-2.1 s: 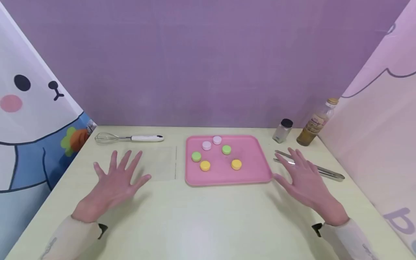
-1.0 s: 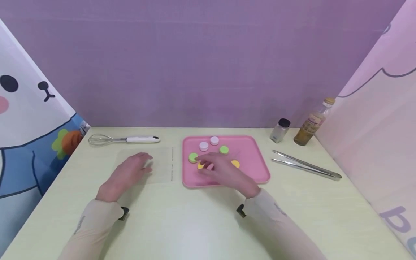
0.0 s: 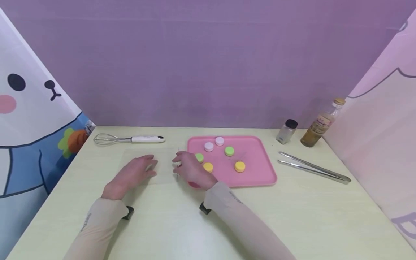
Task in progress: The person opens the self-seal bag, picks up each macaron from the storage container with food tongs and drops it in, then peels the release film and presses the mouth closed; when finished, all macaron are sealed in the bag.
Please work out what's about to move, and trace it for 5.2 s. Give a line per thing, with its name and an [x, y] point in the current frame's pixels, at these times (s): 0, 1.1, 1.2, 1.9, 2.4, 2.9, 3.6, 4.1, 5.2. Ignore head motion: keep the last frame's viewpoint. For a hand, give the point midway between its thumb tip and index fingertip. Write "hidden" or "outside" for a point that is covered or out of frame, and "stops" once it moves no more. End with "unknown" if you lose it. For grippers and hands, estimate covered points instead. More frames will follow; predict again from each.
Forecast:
left hand: [155, 167] [152, 169] [152, 169] [150, 165] [147, 161] [150, 166] [147, 159] stops
right hand: [171, 166] [176, 176] [176, 176] [175, 176] [175, 176] [175, 177] [175, 175] [173, 177] [188, 152]

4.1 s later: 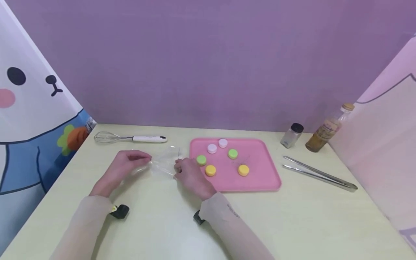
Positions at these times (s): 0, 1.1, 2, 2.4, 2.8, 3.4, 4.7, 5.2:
right hand: [175, 179] [191, 154] [282, 178] [318, 191] [349, 194] [353, 193] [329, 179] [326, 182]

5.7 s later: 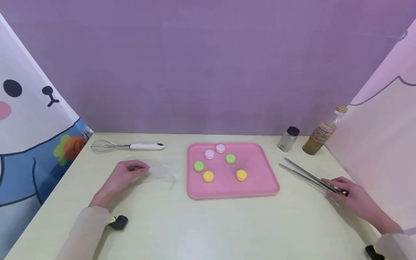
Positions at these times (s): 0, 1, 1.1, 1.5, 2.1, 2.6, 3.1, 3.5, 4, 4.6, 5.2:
metal food tongs: [314, 178] [304, 187] [300, 188] [291, 191] [280, 186] [275, 185] [275, 187] [275, 188] [256, 185] [220, 178] [193, 179]
yellow macaron: [242, 175] [242, 175] [242, 175] [242, 175] [242, 175] [242, 175] [242, 175] [242, 176] [222, 172] [189, 170] [164, 175]
right hand: [324, 187] [315, 194] [311, 196] [301, 198] [289, 193] [284, 191] [286, 195] [287, 196] [268, 192] [232, 184] [204, 183]

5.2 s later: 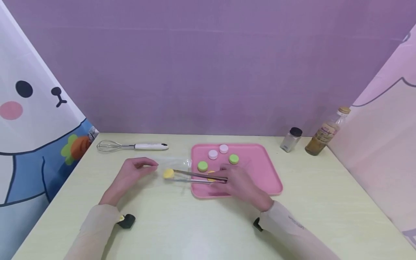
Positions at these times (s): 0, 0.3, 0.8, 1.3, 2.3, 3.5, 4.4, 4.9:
metal food tongs: [198, 178] [186, 175] [177, 173] [173, 173] [202, 175] [259, 186] [243, 184] [243, 183]
yellow macaron: [168, 174] [158, 172] [149, 173] [145, 175] stops
right hand: [208, 182] [196, 180] [186, 176] [181, 176] [212, 178] [270, 193] [253, 191] [253, 191]

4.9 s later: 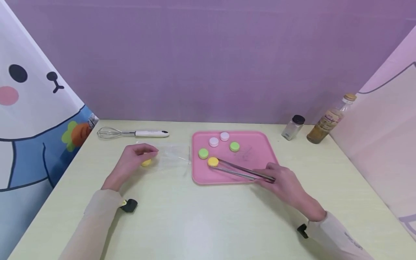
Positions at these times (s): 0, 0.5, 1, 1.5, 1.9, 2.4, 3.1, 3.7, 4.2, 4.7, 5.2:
metal food tongs: [244, 170] [225, 168] [204, 164] [191, 161] [186, 159] [181, 157] [177, 156] [198, 163] [236, 170] [256, 172] [273, 170]
yellow macaron: [213, 162] [193, 159] [177, 158] [166, 156] [162, 154] [159, 153] hidden hidden hidden hidden hidden
right hand: [254, 178] [235, 175] [213, 169] [201, 165] [195, 165] [191, 161] [186, 162] [207, 168] [245, 176] [267, 180] [283, 179]

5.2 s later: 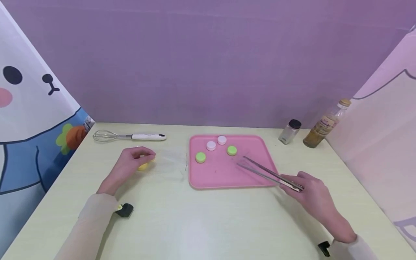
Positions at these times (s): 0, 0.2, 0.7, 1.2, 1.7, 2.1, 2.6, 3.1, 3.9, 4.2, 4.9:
metal food tongs: [270, 175] [272, 174] [270, 171] [261, 165] [259, 162] [260, 162] [248, 168] [212, 174] [184, 170] [177, 171] [172, 173]
green macaron: [232, 150] [232, 150] [232, 150] [232, 150] [232, 150] [234, 150] [218, 157] [182, 168] [154, 167] [148, 170] [142, 173]
right hand: [280, 183] [282, 182] [280, 179] [273, 172] [268, 168] [270, 168] [258, 174] [222, 179] [195, 172] [189, 174] [183, 172]

